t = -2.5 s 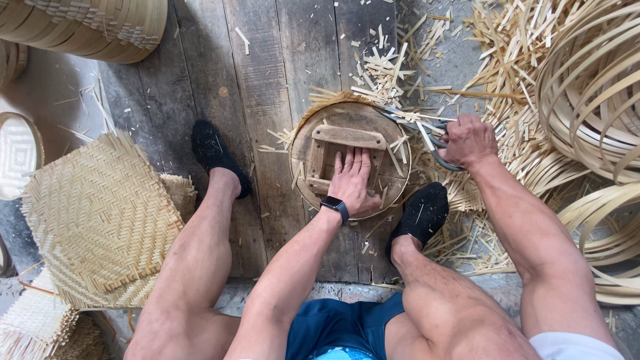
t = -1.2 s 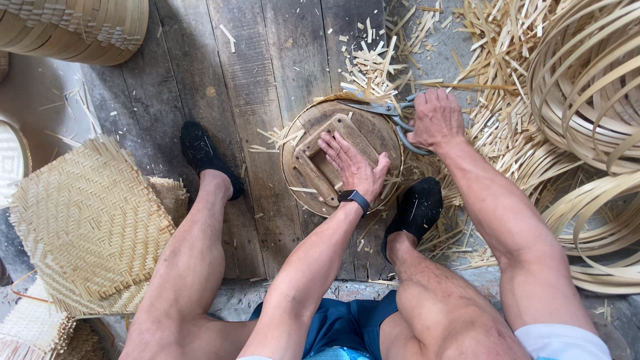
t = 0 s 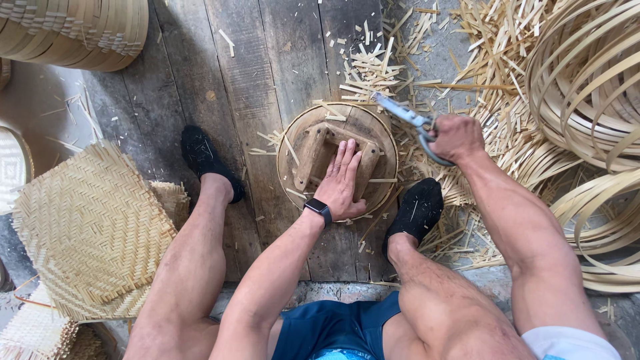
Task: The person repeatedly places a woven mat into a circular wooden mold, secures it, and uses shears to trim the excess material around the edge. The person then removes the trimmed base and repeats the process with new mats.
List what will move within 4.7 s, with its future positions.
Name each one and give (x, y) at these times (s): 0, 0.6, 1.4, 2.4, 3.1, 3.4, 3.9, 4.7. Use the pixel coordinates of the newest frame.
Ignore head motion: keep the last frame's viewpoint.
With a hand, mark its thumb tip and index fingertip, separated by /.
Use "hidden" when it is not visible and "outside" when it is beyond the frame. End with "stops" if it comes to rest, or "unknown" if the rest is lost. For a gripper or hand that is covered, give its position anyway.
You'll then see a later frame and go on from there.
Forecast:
metal shears: (418, 123) (460, 105) stops
round wooden mold: (338, 162) (349, 162) (342, 164) (343, 144) (350, 150) (334, 149) (428, 128) (368, 151)
round woven bamboo tray: (338, 162) (350, 162) (342, 164) (343, 144) (351, 148) (329, 147) (317, 125) hidden
square woven bamboo mat: (94, 222) (94, 222) (94, 222) (94, 222) (94, 222) (94, 222) (94, 222) (94, 238)
left hand: (364, 203)/(357, 151) (363, 102)/(357, 99) (294, 140)/(289, 140) (321, 201)/(323, 203) (290, 139)/(293, 145) (271, 155)/(282, 143) (308, 177)/(310, 171) (165, 202)/(143, 209)
right hand: (428, 132)/(447, 139) (394, 154)/(402, 150) (394, 181)/(400, 174) (399, 172)/(404, 171) (320, 164)/(328, 144) (321, 151)/(326, 145) (442, 164)/(432, 148) (428, 137)/(398, 120)

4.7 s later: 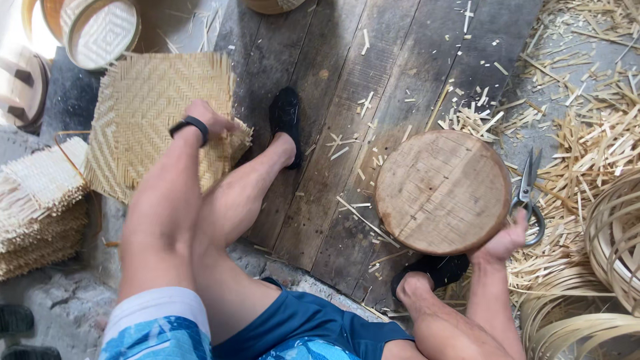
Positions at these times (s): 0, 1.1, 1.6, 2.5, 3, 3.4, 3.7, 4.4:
round wooden mold: (442, 192) (406, 169) (406, 164) (399, 163) (395, 162) hidden hidden hidden
square woven bamboo mat: (170, 118) (164, 115) (161, 110) (408, 172) (438, 169) (411, 163) (404, 160) (387, 155)
left hand: (234, 128)/(210, 122) (225, 132)/(193, 122) (53, 45)/(53, 56) (348, 160)/(339, 156) (386, 207)/(388, 200) (354, 158)/(345, 154) (352, 158)/(340, 152) (345, 150)/(327, 127)
right hand: (511, 209)/(486, 183) (446, 213)/(427, 214) (451, 217)/(442, 214) (452, 193)/(477, 191) (392, 207)/(405, 179) (394, 207)/(405, 178) (410, 207)/(426, 176) (603, 336)/(599, 344)

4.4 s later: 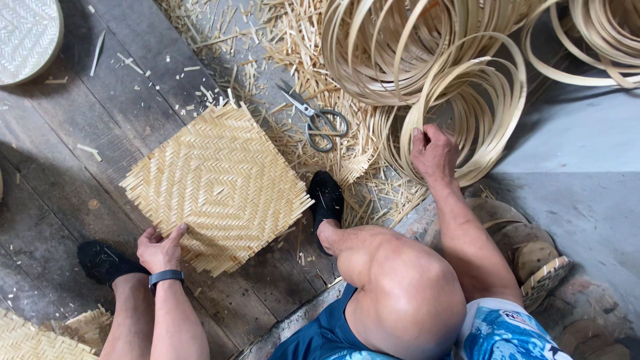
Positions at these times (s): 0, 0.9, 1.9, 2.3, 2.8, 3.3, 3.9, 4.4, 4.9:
square woven bamboo mat: (217, 190) (211, 203) stops
thin bamboo hoop: (470, 105) (137, 173) (222, 212) (192, 187) (201, 187) (219, 201) (227, 186) stops
left hand: (183, 227)/(152, 231) (30, 251)/(84, 250) (122, 225)/(141, 242) (117, 242)/(138, 248) (125, 237)/(141, 223) (135, 222)/(152, 232) (186, 226)/(167, 213) (185, 221)/(171, 213) (185, 222)/(178, 222)
right hand: (414, 133)/(420, 139) (197, 41)/(196, 19) (234, 124)/(256, 143) (250, 114)/(270, 141) (254, 140)/(250, 129) (262, 134)/(265, 148) (273, 154)/(270, 146) (279, 153)/(277, 147) (278, 153)/(277, 146)

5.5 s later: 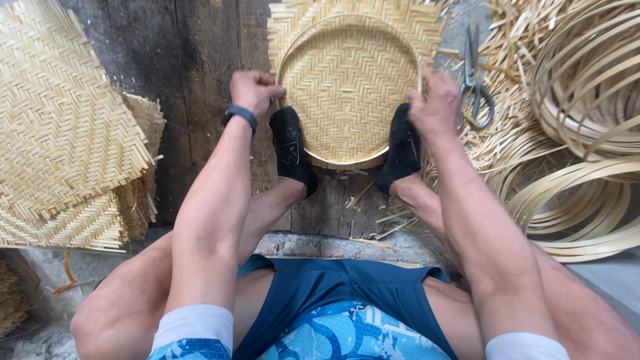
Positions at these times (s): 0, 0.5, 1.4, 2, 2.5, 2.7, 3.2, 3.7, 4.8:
square woven bamboo mat: (349, 88) (351, 70) (357, 61) (357, 70) (351, 66) (350, 70) (340, 97) (344, 94) (369, 79)
thin bamboo hoop: (349, 90) (352, 83) (355, 77) (353, 83) (345, 78) (344, 81) (336, 94) (340, 93) (360, 89)
left hand: (281, 83)/(277, 73) (343, 13)/(341, 8) outside/(347, 9) outside/(338, 27) outside (301, 10)/(299, 26) (255, 55)/(256, 64) (268, 69)/(273, 85) (341, 106)/(303, 74)
right hand: (398, 98)/(416, 75) (314, 155)/(314, 118) (372, 6)/(370, 1) (400, 20)/(393, 49) (409, 28)/(396, 58) (411, 28)/(398, 57) (500, 39)/(489, 59) (432, 89)/(430, 99) (366, 83)/(371, 40)

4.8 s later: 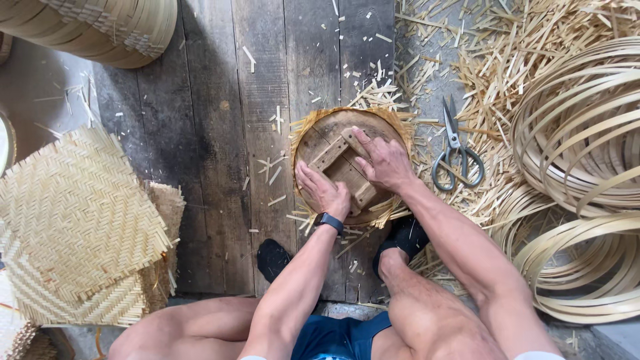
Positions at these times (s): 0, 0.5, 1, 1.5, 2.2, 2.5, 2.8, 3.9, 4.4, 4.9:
metal shears: (454, 145) (454, 145) (453, 160) (417, 162) (419, 147) (420, 146) (403, 131) (413, 146) (409, 145) (407, 144)
round wooden mold: (352, 166) (353, 172) (349, 155) (347, 154) (347, 158) (344, 158) (346, 159) (339, 164) stops
square woven bamboo mat: (352, 166) (353, 172) (351, 154) (349, 153) (346, 157) (343, 159) (345, 158) (338, 164) stops
thin bamboo hoop: (352, 167) (353, 173) (349, 155) (347, 154) (347, 158) (344, 158) (346, 159) (339, 164) stops
left hand: (338, 182)/(299, 160) (338, 182)/(306, 155) (380, 183)/(370, 138) (371, 181)/(371, 140) (356, 193)/(376, 158) (343, 197)/(372, 168) (339, 199)/(370, 174) (340, 208)/(356, 167) (363, 187)/(339, 145) (360, 196)/(356, 148)
right hand: (358, 160)/(355, 125) (390, 164)/(395, 146) (442, 188)/(451, 180) (421, 175)/(435, 177) (421, 154)/(437, 150) (434, 149)/(442, 150) (424, 141)/(432, 141) (424, 151)/(436, 150) (421, 154)/(434, 148) (418, 153)/(432, 150)

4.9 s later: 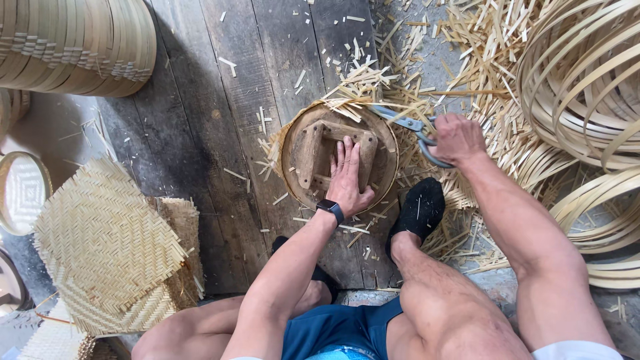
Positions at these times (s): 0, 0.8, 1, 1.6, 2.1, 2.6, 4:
metal shears: (415, 126) (419, 129) (406, 122) (392, 114) (396, 117) (391, 117) (476, 113)
left hand: (368, 189)/(354, 142) (362, 191)/(356, 152) (384, 165)/(339, 146) (379, 193)/(354, 145) (362, 208)/(360, 158) (342, 214)/(359, 170) (368, 108)/(363, 106)
right hand: (426, 134)/(441, 128) (434, 131)/(445, 125) (418, 132)/(434, 119) (413, 126)/(429, 117) (421, 122)/(429, 119) (429, 114)/(429, 116) (399, 161)/(404, 160)

